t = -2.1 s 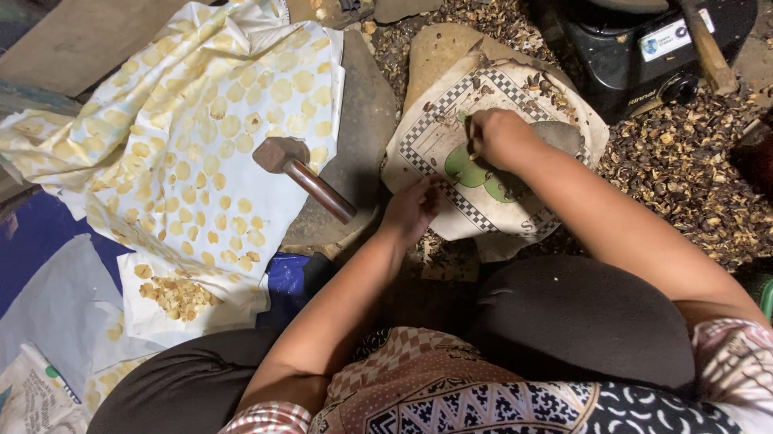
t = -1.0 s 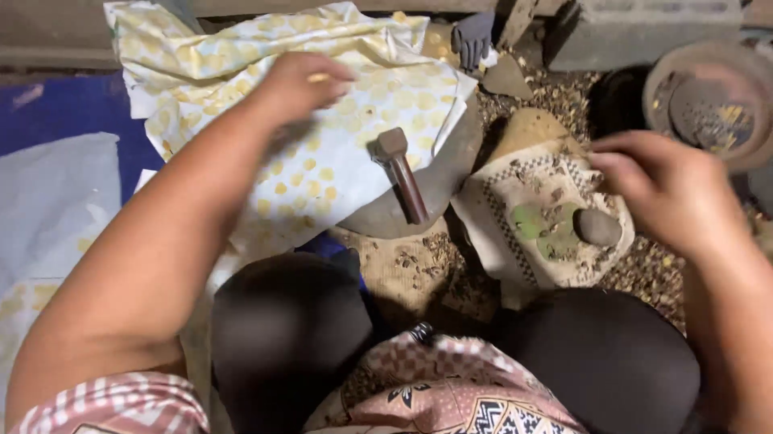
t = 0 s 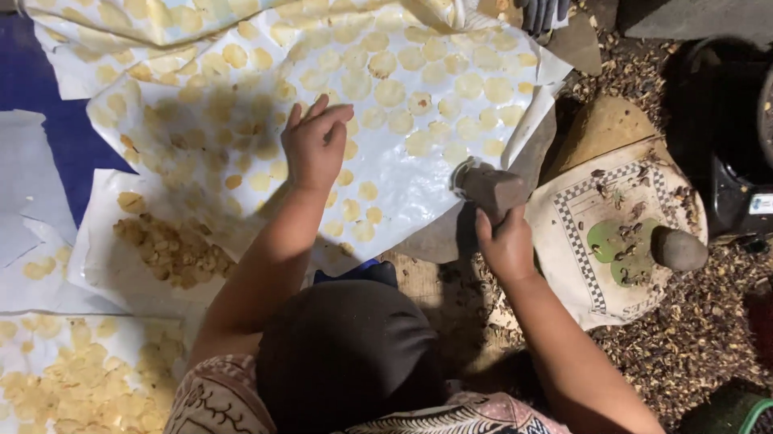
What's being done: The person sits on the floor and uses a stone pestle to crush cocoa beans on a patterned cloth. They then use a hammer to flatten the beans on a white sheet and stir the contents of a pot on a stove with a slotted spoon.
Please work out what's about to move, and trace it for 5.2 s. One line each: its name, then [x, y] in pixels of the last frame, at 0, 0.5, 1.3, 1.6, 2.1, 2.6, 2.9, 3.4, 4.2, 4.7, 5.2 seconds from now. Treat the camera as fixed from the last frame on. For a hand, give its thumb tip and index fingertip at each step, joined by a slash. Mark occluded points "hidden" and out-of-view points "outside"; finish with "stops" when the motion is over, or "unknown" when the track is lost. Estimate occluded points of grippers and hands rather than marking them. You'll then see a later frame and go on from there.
hammer with wooden handle: [495, 201] [507, 196] [510, 189] [468, 174] [471, 174] [463, 205] [466, 203] [462, 204] [446, 184] [446, 187] [458, 173]
handful of pale peeled beans: [365, 122] [360, 123] [346, 138] [341, 143] hidden hidden hidden hidden hidden hidden hidden
left hand: [339, 118]/[350, 109] [364, 136]/[363, 118] [427, 168]/[427, 148] [343, 145]/[339, 128] [383, 161]/[380, 165] [416, 174]/[422, 149] [343, 148]/[340, 133] [365, 161]/[375, 151] [342, 152]/[338, 138] [320, 160]/[325, 154] [390, 170]/[394, 161]
right hand: [470, 210]/[500, 211] [485, 214]/[511, 212] [493, 211]/[509, 194] [462, 194]/[485, 181] [457, 200]/[481, 195] [465, 213]/[470, 196] [462, 217]/[482, 211] [454, 221]/[474, 221] [438, 203]/[463, 189] [442, 203]/[464, 189] [442, 194]/[466, 185]

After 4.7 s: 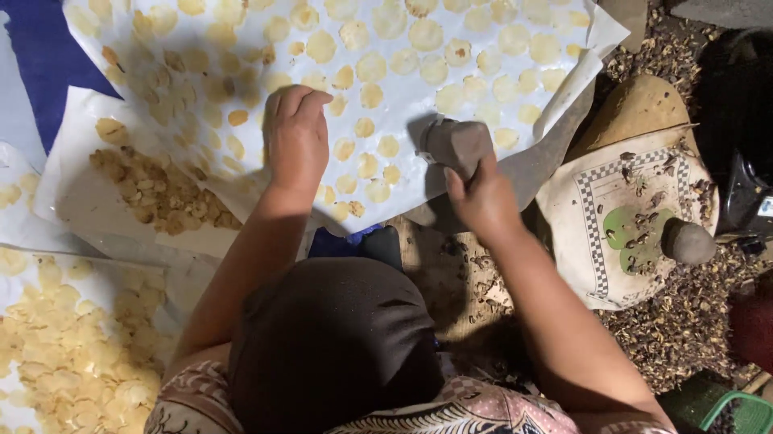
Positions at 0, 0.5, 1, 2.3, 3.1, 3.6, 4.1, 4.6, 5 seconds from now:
hammer with wooden handle: [463, 154] [486, 140] [451, 134] [449, 129] [439, 168] [427, 158] [627, 126] [533, 104] [527, 144]
white sheet with flattened yellow discs: [338, 70] [338, 70] [338, 70] [338, 70] [338, 70] [338, 70] [317, 52] [342, 50] [416, 58]
left hand: [321, 104]/[328, 97] [400, 127]/[406, 117] [342, 106]/[338, 85] [367, 96]/[347, 44] [369, 96]/[349, 46] [366, 107]/[345, 55] [403, 73]/[373, 26] [378, 92]/[363, 35] [350, 94]/[345, 44]
right hand: [452, 171]/[476, 159] [459, 161]/[485, 155] [439, 149]/[469, 134] [444, 158]/[464, 141] [436, 177]/[460, 156] [420, 176]/[443, 159] [562, 131]/[591, 136] [506, 125]/[534, 120] [709, 255]/[719, 262]

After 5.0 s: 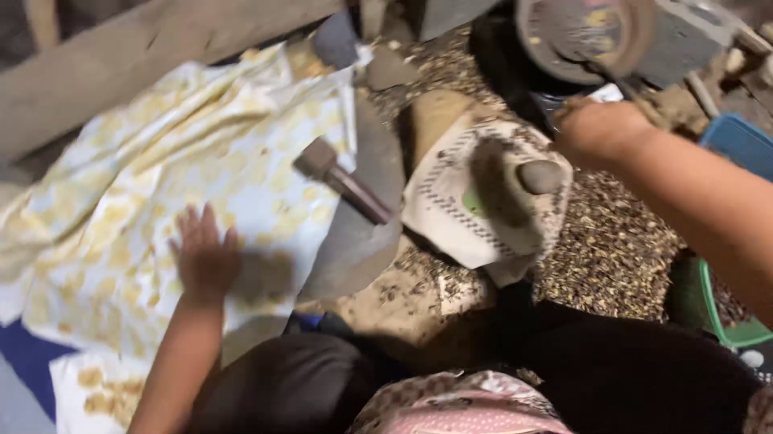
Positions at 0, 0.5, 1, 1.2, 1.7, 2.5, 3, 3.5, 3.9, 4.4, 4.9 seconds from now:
slotted metal spoon: [604, 72] [689, 69] [693, 69] [649, 83] [703, 47] [690, 51] [667, 55] [638, 82] [641, 79] [647, 74] [626, 76]
scoop of roasted beans: hidden hidden hidden hidden hidden hidden hidden [581, 36] [616, 39] [614, 39] [610, 39]
left hand: [234, 232]/[207, 208] [407, 322]/[411, 244] [416, 333]/[410, 278] [416, 348]/[411, 293] [406, 352]/[409, 294] [401, 341]/[397, 291] [401, 344]/[397, 294] [397, 346]/[396, 294] stops
right hand: [554, 144]/[573, 141] [665, 113]/[653, 113] [649, 122]/[647, 107] [624, 125]/[614, 116] [658, 126]/[663, 97] [652, 130]/[656, 101] [634, 117]/[635, 96] [631, 125]/[620, 117] [635, 130]/[626, 119] [634, 132]/[633, 118] [626, 132]/[631, 126]

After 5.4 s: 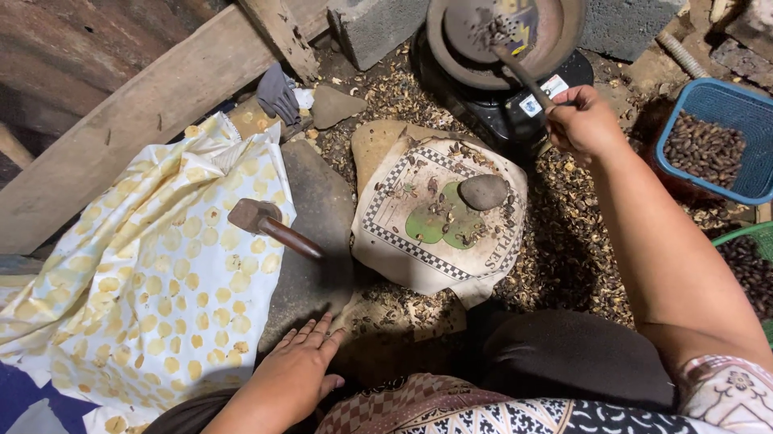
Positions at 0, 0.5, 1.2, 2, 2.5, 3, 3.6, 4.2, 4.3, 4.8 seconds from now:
rounded stone pestle: [483, 192] [483, 192] [483, 192] [483, 192] [483, 192] [468, 188] [462, 187] [438, 194] [451, 181] [444, 190]
slotted metal spoon: [510, 61] [514, 60] [536, 53] [528, 44] [503, 88] stops
scoop of roasted beans: [492, 33] [492, 38] [509, 35] hidden hidden [431, 198] [425, 205] [417, 213] [420, 208] [422, 216]
left hand: [335, 380]/[338, 328] [337, 377]/[340, 329] [431, 112]/[437, 108] [394, 168]/[402, 168] [396, 209]/[405, 214] [441, 206]/[435, 194] [425, 195]/[425, 188] [416, 198]/[414, 186] [420, 199]/[414, 190] [421, 204]/[414, 192]
right hand: [555, 107]/[558, 101] [554, 111]/[557, 105] [576, 113]/[579, 101] [550, 82]/[572, 65] [456, 227]/[455, 215] [464, 201]/[465, 173] [452, 197]/[459, 175] [434, 201]/[433, 176] [443, 190]/[446, 165] [441, 204]/[437, 177]

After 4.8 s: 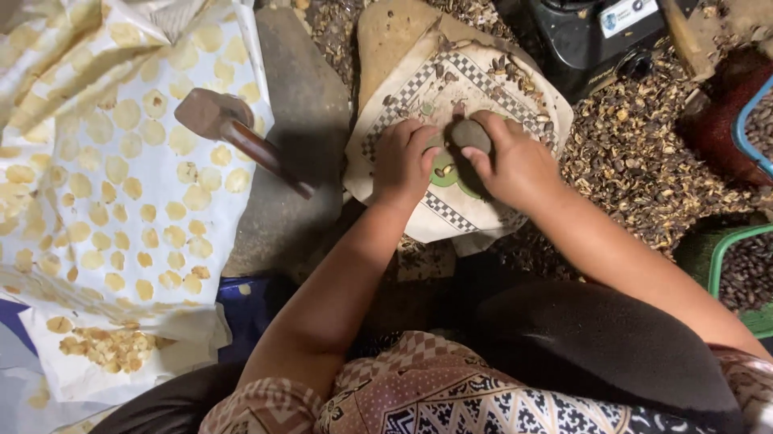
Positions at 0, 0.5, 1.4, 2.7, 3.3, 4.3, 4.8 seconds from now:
rounded stone pestle: [472, 137] [471, 144] [445, 125] [488, 117] [513, 113] [511, 134] [511, 134]
scoop of roasted beans: [442, 166] [448, 168] [420, 168] [462, 152] stops
left hand: [439, 149]/[436, 132] [442, 142]/[436, 134] [412, 138]/[409, 133] [465, 182]/[444, 121] [474, 185]/[476, 179] [458, 172]/[439, 136] [454, 181]/[437, 140]
right hand: [470, 157]/[473, 120] [472, 155]/[475, 123] [444, 138]/[452, 111] [483, 130]/[496, 103] [504, 131]/[521, 107] [507, 147]/[522, 120] [504, 151]/[520, 120]

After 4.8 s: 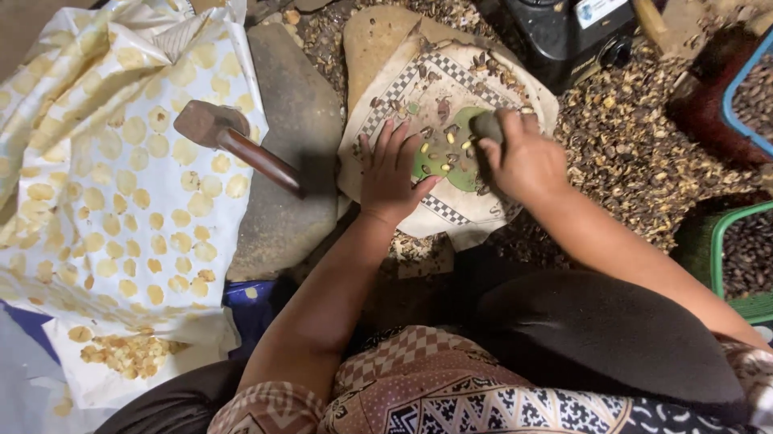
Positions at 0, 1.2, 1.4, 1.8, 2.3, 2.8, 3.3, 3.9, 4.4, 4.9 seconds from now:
hammer with wooden handle: [234, 142] [234, 142] [234, 142] [234, 142] [234, 142] [234, 142] [236, 127] [109, 187] [164, 182] [166, 181]
rounded stone pestle: [490, 128] [512, 125] stops
white sheet with flattened yellow discs: [121, 163] [121, 163] [121, 163] [121, 163] [121, 163] [121, 163] [121, 163] [160, 226] [134, 233] [133, 244]
scoop of roasted beans: [444, 149] [439, 153] [442, 146] [437, 189] [437, 210] hidden hidden hidden hidden [138, 259]
left hand: [440, 178]/[419, 139] [432, 149]/[429, 144] [423, 141]/[423, 136] [429, 160]/[442, 165] [437, 179]/[453, 186] outside/[0, 186] [140, 242]/[141, 227] [200, 189]/[196, 188] [165, 239]/[149, 238] [160, 245]/[148, 247]
right hand: [485, 145]/[498, 114] [450, 169]/[455, 168] [466, 174]/[467, 167] [481, 171]/[481, 166] [509, 189]/[494, 173] [470, 276]/[457, 274] [251, 151]/[271, 119] [145, 200]/[166, 194] [192, 200]/[211, 176] [185, 191]/[199, 163]

